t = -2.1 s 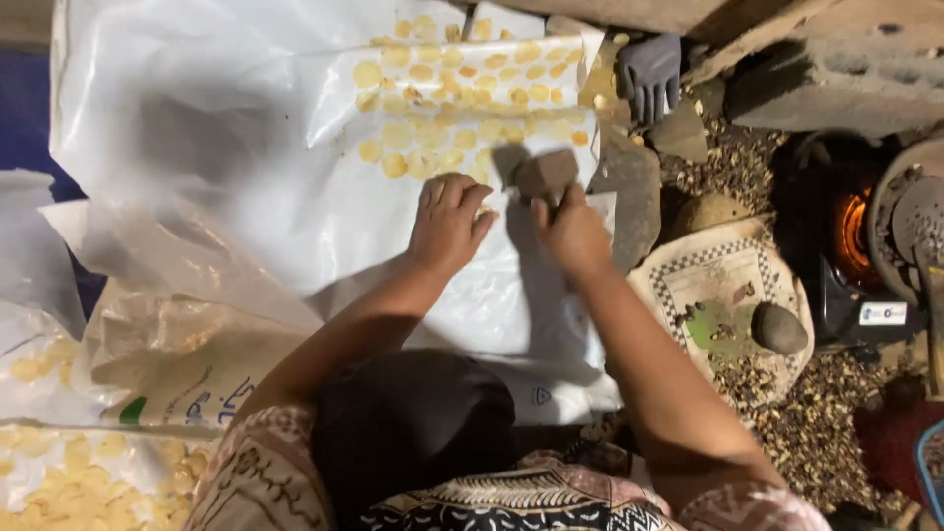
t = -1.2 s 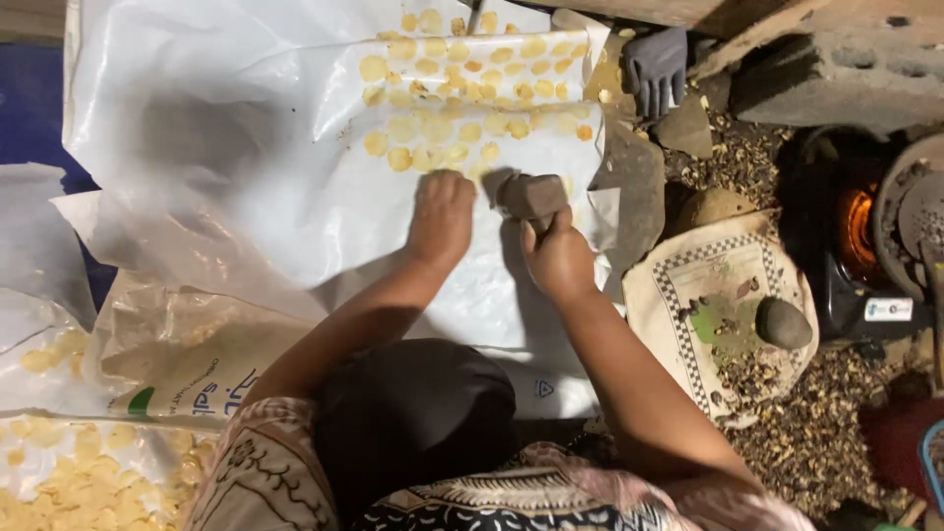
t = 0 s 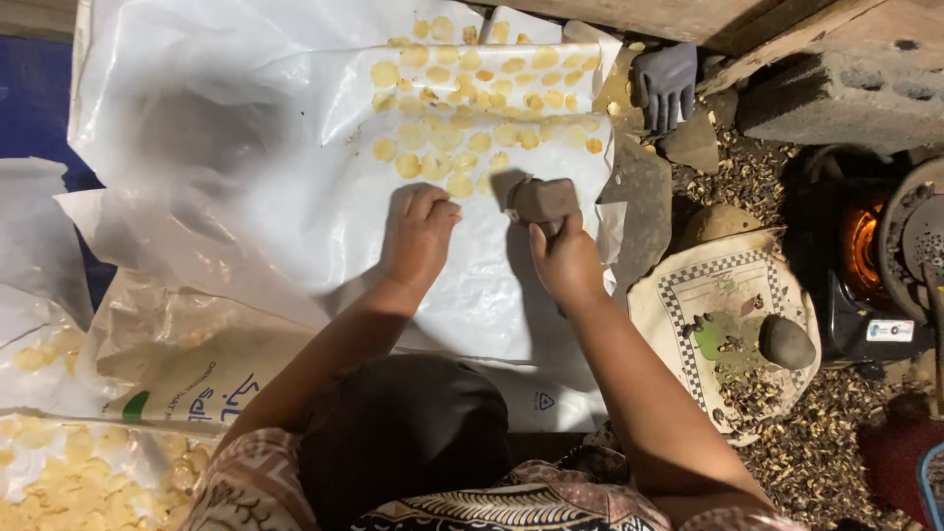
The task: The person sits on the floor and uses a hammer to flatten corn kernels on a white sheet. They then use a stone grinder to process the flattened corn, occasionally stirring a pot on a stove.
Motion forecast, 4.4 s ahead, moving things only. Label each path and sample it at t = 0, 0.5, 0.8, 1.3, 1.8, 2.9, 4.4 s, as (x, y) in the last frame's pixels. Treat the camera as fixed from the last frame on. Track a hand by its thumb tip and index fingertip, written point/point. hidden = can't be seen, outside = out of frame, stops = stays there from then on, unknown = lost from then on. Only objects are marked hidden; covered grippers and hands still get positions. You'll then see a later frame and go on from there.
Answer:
metal hammer: (549, 214) (562, 172) (530, 180) (536, 176) (516, 214) (517, 204) (642, 248)
perforated metal spatula with wooden handle: (932, 280) (932, 280) (932, 280) (932, 280) (932, 280) hidden outside
left hand: (461, 213)/(457, 209) (488, 183)/(478, 183) (427, 221)/(429, 215) (479, 210)/(485, 178) (445, 214)/(437, 184) (454, 218)/(441, 180) unknown
right hand: (532, 228)/(562, 227) (536, 201)/(561, 212) (521, 200)/(547, 196) (528, 193)/(550, 201) (508, 230)/(537, 227) (507, 221)/(534, 214) (869, 316)/(874, 311)

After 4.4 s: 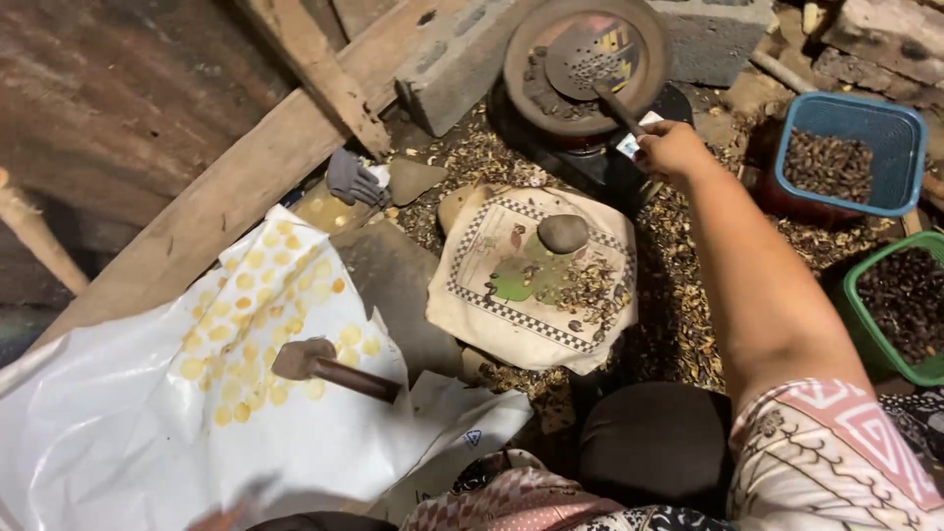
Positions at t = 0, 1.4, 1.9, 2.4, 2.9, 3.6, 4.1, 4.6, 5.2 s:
round grey stone: (562, 233) (562, 233) (562, 233) (562, 233) (562, 233) (562, 233) (538, 235) (519, 251) (517, 259)
perforated metal spatula with wooden handle: (605, 94) (577, 127) (610, 79) (592, 83) (621, 71) (609, 143) stops
right hand: (637, 147)/(645, 134) (619, 163)/(611, 157) (653, 155)/(652, 125) (653, 165)/(645, 135) (666, 146)/(657, 119) (519, 294)/(511, 275) (546, 262)/(536, 226) (527, 271)/(531, 241) (522, 276)/(525, 250)

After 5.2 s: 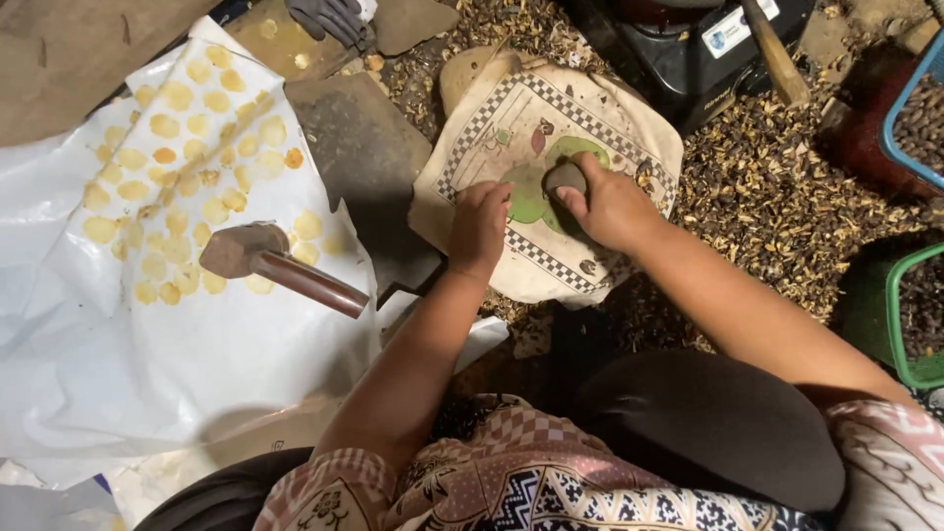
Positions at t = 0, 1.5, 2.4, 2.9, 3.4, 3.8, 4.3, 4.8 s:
round grey stone: (568, 183) (540, 190) (536, 171) (577, 173) (566, 165) (559, 169) (591, 165) (577, 176)
left hand: (511, 202)/(513, 185) (511, 200)/(508, 172) (517, 211)/(516, 203) (537, 195)/(529, 182) (553, 227)/(522, 172) (545, 226)/(521, 175) (542, 185)/(544, 180) (525, 185)/(521, 176)
right hand: (563, 200)/(571, 166) (540, 210)/(536, 172) (534, 192)/(537, 151) (573, 187)/(582, 151) (566, 182)/(573, 153) (559, 192)/(566, 161) (584, 182)/(596, 151) (575, 196)/(581, 157)

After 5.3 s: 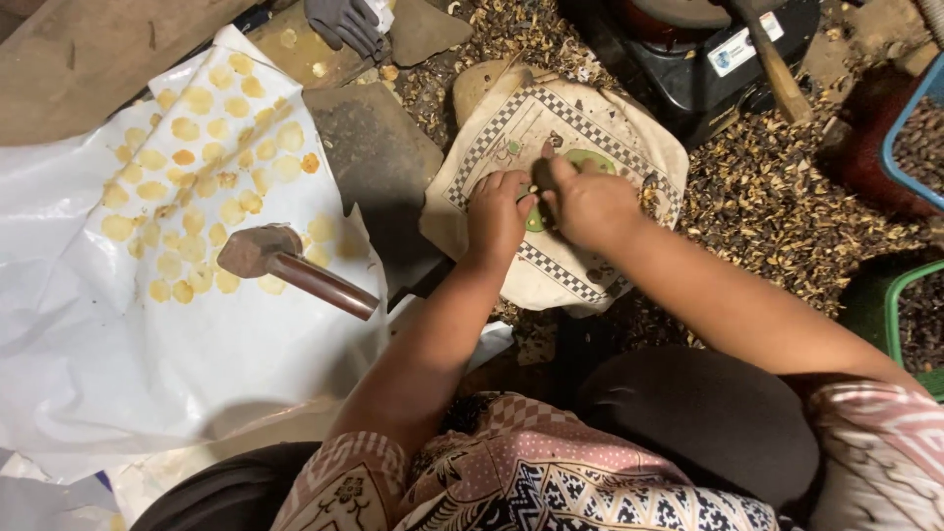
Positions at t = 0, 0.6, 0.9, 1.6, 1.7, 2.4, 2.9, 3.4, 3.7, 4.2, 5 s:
metal hammer: (285, 264) (285, 264) (285, 264) (285, 264) (285, 264) (285, 264) (285, 264) (285, 264) (285, 264) (285, 264) (211, 342)
round grey stone: (550, 176) (625, 144) stops
handful of shelled yellow kernels: hidden (518, 187) (513, 197) hidden hidden hidden hidden (525, 204) (540, 203) hidden hidden
left hand: (534, 203)/(528, 181) (528, 193)/(523, 189) (526, 193)/(522, 194) (523, 208)/(529, 209) (509, 201)/(520, 208) (566, 265)/(581, 262) (535, 245)/(540, 245) (510, 178)/(534, 169) (533, 175)/(554, 166) (330, 175)/(350, 167) (264, 316)/(258, 314)
right hand: (554, 197)/(556, 166) (573, 200)/(567, 194) (572, 222)/(578, 213) (565, 202)/(569, 191) (573, 201)/(577, 189) (609, 189)/(607, 181) (622, 140)/(630, 135) (584, 163)/(581, 157) (582, 176)/(572, 168) (658, 147)/(659, 130) (305, 292)/(329, 266)

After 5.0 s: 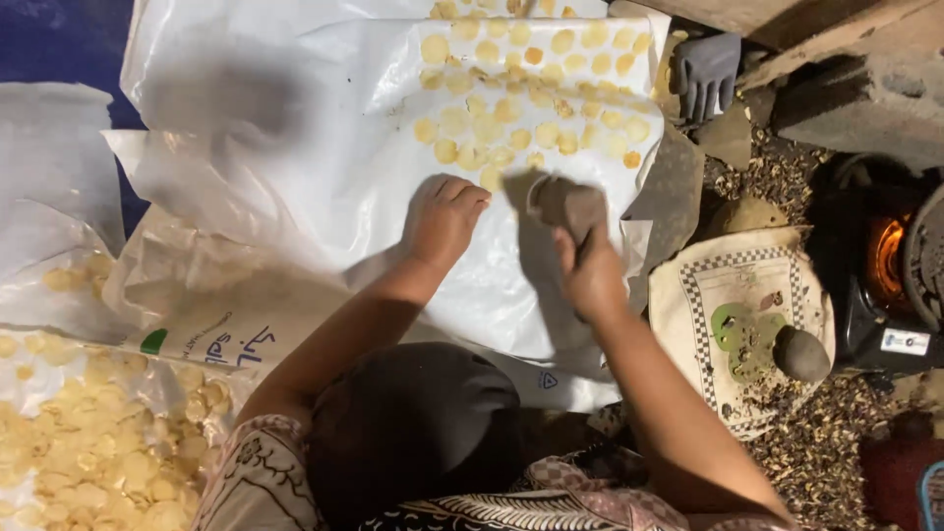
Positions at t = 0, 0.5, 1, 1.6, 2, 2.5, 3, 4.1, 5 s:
metal hammer: (572, 221) (557, 200) (554, 189) (538, 200) (533, 193) (535, 162) (513, 185) (562, 131) (499, 194)
left hand: (488, 200)/(488, 194) (493, 200)/(487, 194) (475, 193)/(468, 181) (475, 204)/(470, 197) (474, 200)/(469, 197) (451, 187)/(451, 182) (437, 206)/(434, 192) (469, 184)/(465, 181) (439, 183)/(438, 185)
right hand: (556, 230)/(583, 231) (545, 223)/(559, 219) (534, 211)/(567, 213) (527, 219)/(553, 216) (528, 223)/(544, 218) (516, 195)/(553, 193) (508, 210)/(538, 200) (537, 174)/(548, 171) (495, 209)/(525, 198)

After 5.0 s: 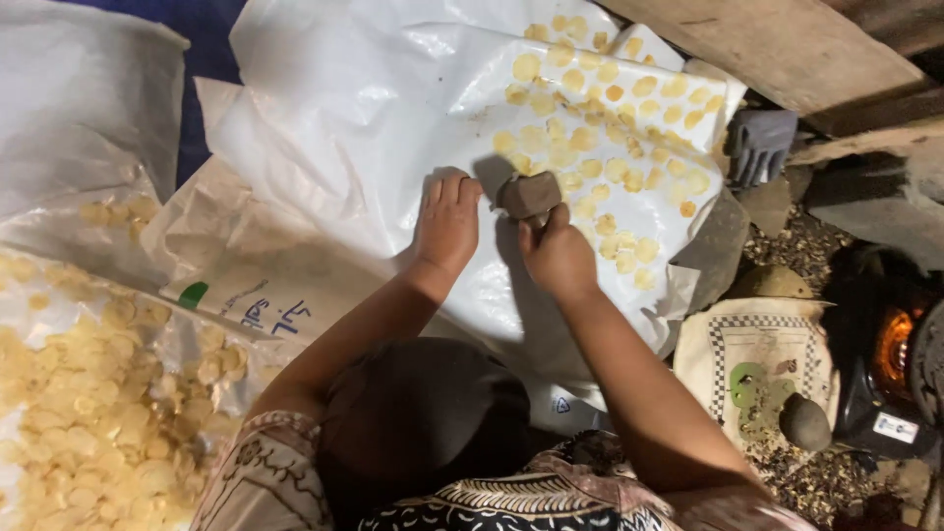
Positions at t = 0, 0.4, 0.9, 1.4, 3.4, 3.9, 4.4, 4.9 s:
metal hammer: (535, 208) (533, 198) (553, 179) (507, 185) (540, 211) stops
perforated metal spatula with wooden handle: hidden hidden hidden hidden (878, 380) outside outside (896, 406)
left hand: (480, 187)/(478, 189) (459, 204)/(466, 198) (477, 193)/(472, 175) (449, 191)/(454, 162) unknown
right hand: (526, 221)/(556, 216) (524, 216)/(555, 205) (538, 200)/(564, 203) (504, 207)/(530, 205) (850, 440)/(842, 457) (899, 499)/(928, 480) (897, 474)/(909, 472) (866, 448)/(867, 449)

